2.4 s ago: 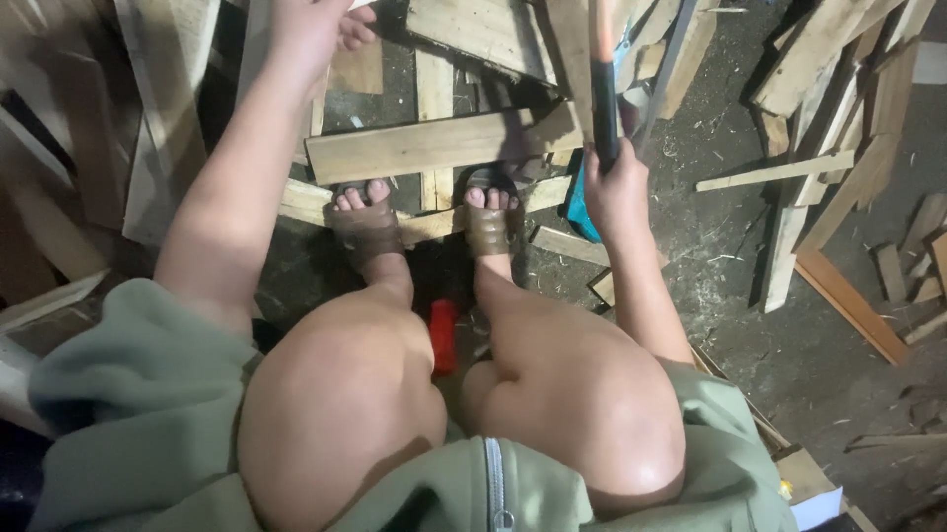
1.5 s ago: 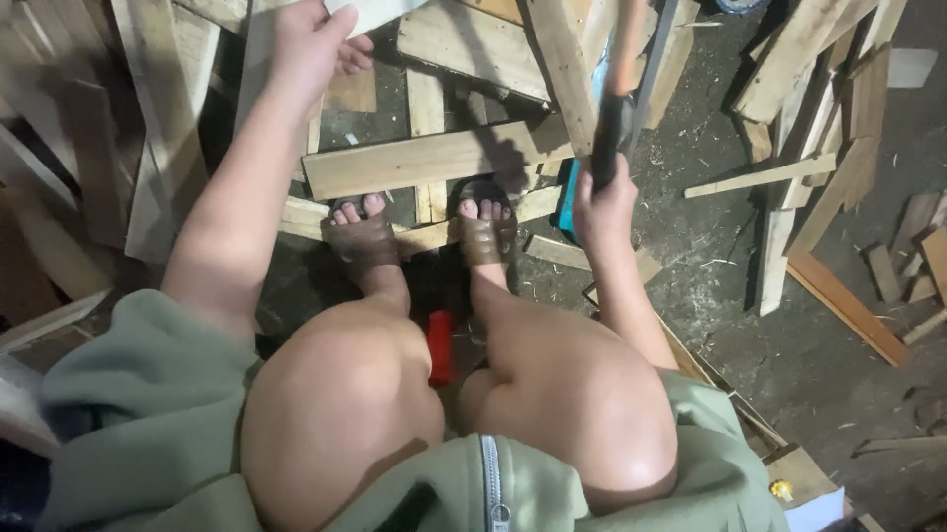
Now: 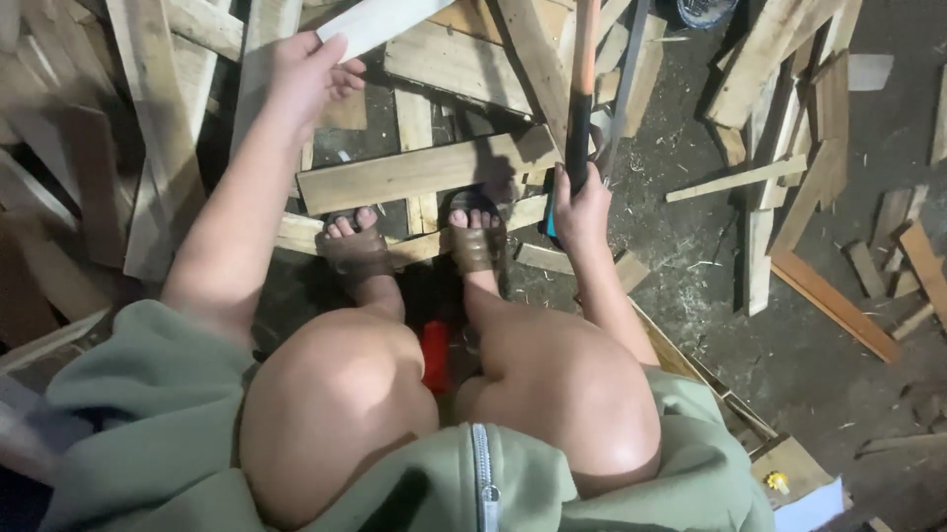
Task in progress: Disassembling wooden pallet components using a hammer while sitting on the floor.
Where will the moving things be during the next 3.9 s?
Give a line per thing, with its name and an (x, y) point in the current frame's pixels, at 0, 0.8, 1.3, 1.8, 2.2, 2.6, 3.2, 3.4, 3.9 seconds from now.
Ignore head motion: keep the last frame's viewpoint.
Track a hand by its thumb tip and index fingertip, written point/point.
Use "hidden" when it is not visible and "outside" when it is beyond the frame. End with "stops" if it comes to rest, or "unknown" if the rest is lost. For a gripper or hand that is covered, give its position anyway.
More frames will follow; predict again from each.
claw hammer with orange and black handle: (583, 86) (578, 90) (597, 89) (602, 94) (612, 90) (607, 86) (599, 94) (602, 94) (616, 93)
white and brown wooden slats nailed together: (397, 13) (403, 22) (416, 24) (449, 39) (393, 17) (423, 33) (450, 41) (449, 45) (398, 28)
left hand: (344, 44)/(350, 43) (350, 59)/(356, 57) (384, 82)/(349, 62) (432, 126)/(405, 112) (358, 58)/(330, 19) (401, 102)/(359, 76) (438, 102)/(427, 103) (428, 105)/(427, 95) (376, 48)/(381, 41)
right hand: (560, 169)/(567, 175) (561, 168)/(564, 181) (577, 168)/(583, 178) (585, 164)/(590, 174) (594, 164)/(602, 176) (592, 164)/(599, 170) (584, 166)/(590, 173) (590, 165)/(596, 171) (597, 166)/(601, 175)

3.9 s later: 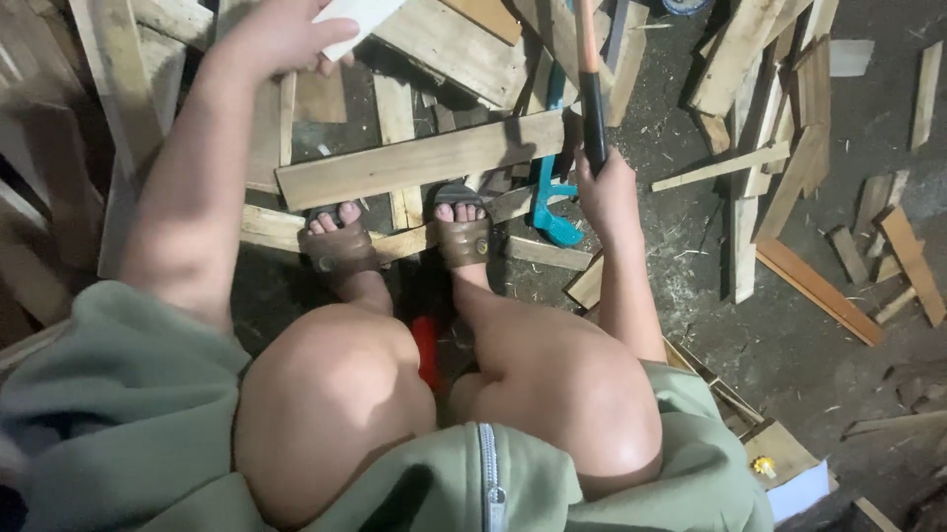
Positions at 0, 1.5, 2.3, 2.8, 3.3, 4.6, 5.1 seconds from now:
claw hammer with orange and black handle: (589, 66) (579, 76) (606, 158) (552, 142) stops
white and brown wooden slats nailed together: (370, 10) (405, 24) (395, 45) (394, 44) (391, 38) (369, 47) (373, 45)
left hand: (348, 32)/(353, 25) (374, 100)/(373, 93) (381, 152)/(369, 155) (387, 153)/(373, 154) (400, 154)/(353, 95) (346, 115)/(308, 88) (343, 110)/(307, 84)
right hand: (580, 151)/(585, 162) (565, 167)/(565, 186) (615, 244)/(635, 245) (618, 151)/(632, 145) (416, 15)/outside (389, 47)/(426, 6) unknown

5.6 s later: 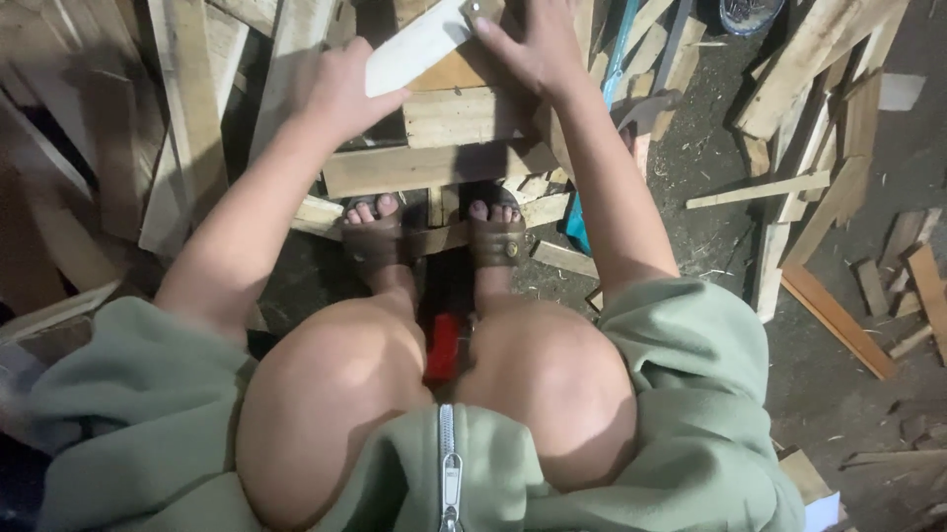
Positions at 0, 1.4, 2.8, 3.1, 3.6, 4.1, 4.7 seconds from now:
white and brown wooden slats nailed together: (436, 35) (453, 50) (469, 101) (479, 109) (572, 59) (511, 119) (481, 101)
left hand: (404, 95)/(371, 66) (424, 148)/(399, 119) (449, 134)/(447, 143) (468, 146)/(471, 173) (471, 128)/(441, 40) (471, 158)/(467, 140) (444, 190)/(436, 178)
right hand: (472, 32)/outside (548, 75)/(553, 37) (476, 102)/(495, 95) (475, 98)/(488, 131) (581, 44)/(569, 78) (483, 134)/(501, 121) (476, 150)/(515, 123)

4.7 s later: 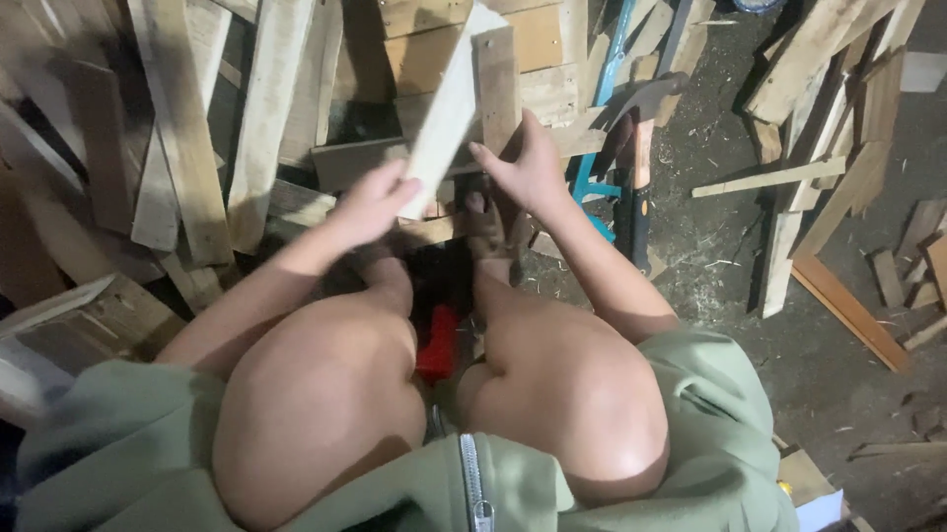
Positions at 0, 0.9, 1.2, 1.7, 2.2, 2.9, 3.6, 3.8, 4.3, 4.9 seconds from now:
claw hammer with orange and black handle: (642, 157) (642, 157) (642, 157) (642, 157) (642, 157) (642, 157) (642, 157) (642, 157) (647, 154) (680, 139)
white and brown wooden slats nailed together: (466, 92) (407, 121) (426, 100) (418, 103) (428, 108) (433, 92) (357, 74) (375, 86) (394, 89) (456, 88)
left hand: (429, 186)/(423, 173) (335, 157)/(333, 140) (412, 121)/(405, 75) (418, 123)/(399, 102) (438, 113)/(391, 131) (384, 130)/(366, 145) (318, 135)/(312, 149) (335, 139)/(322, 159) (351, 138)/(342, 157) (409, 131)/(398, 143)
right hand: (461, 144)/(503, 115) (493, 177)/(491, 114) (489, 173)/(499, 113) (471, 180)/(496, 118) (474, 178)/(493, 124) (489, 164)/(524, 96) (575, 123)/(594, 87) (654, 139)/(670, 139) (630, 180)/(658, 182) (666, 168)/(650, 174)

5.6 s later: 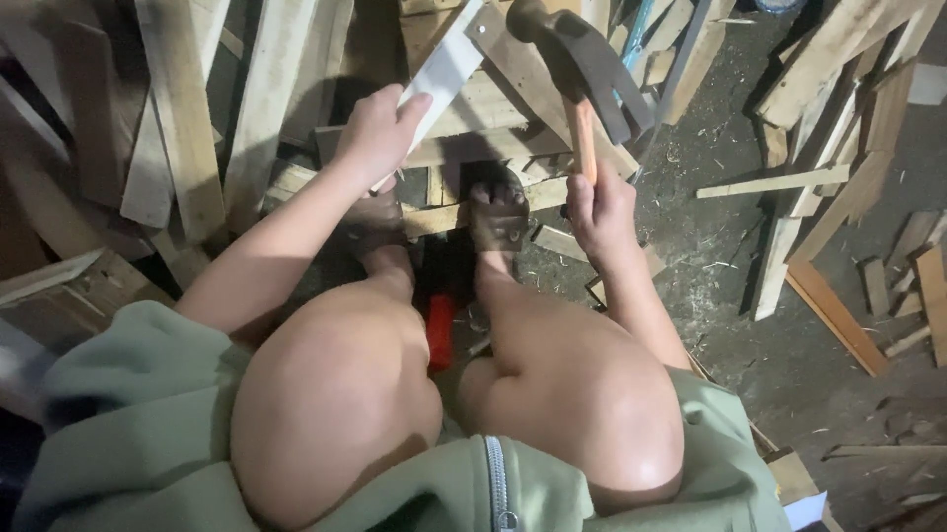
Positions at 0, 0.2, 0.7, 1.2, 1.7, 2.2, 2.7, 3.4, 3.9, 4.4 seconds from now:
claw hammer with orange and black handle: (583, 126) (550, 109) (535, 101) (535, 117) (534, 120) (526, 120) (606, 118) (612, 111) (686, 125) (691, 173)
left hand: (422, 96)/(416, 112) (425, 101)/(413, 121) (426, 96)/(416, 107) (431, 103)/(418, 124) (421, 100)/(412, 118) (428, 102)/(413, 119) (433, 107)/(408, 124) (434, 104)/(400, 118) (429, 108)/(398, 119) (458, 35)/(446, 44)
right hand: (580, 173)/(570, 178) (552, 156)/(553, 169) (542, 156)/(552, 173) (529, 159)/(540, 171) (529, 161)/(540, 175) (528, 164)/(535, 182) (586, 161)/(581, 173) (597, 145)/(590, 163) (661, 158)/(652, 168) (670, 201)/(677, 209)

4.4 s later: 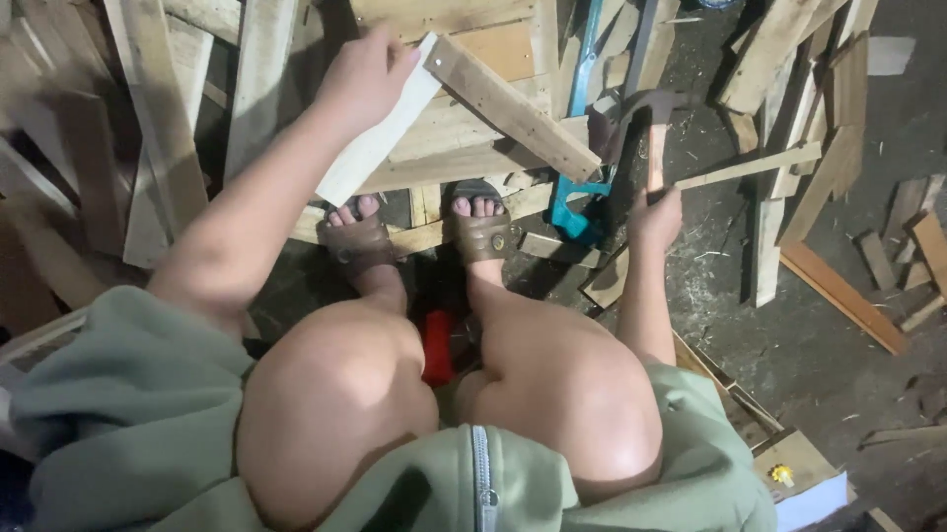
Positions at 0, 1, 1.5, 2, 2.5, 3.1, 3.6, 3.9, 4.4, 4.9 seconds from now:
claw hammer with orange and black handle: (656, 160) (633, 160) stops
left hand: (408, 55)/(400, 66) (377, 146)/(387, 166) (390, 165)/(398, 170) (319, 86)/(317, 88) (338, 126)/(328, 125) (315, 127)/(314, 120) (323, 141)/(326, 141) (376, 182)/(366, 182) (394, 166)/(380, 167) (360, 111)/(352, 123)
right hand: (645, 191)/(653, 197) (542, 114)/(540, 85) (549, 101)/(542, 72) (454, 224)/(482, 165) (533, 166)/(539, 110) (481, 213)/(505, 171) (544, 183)/(559, 131) (518, 170)/(544, 98) (489, 144)/(518, 148) (494, 142)/(518, 158)

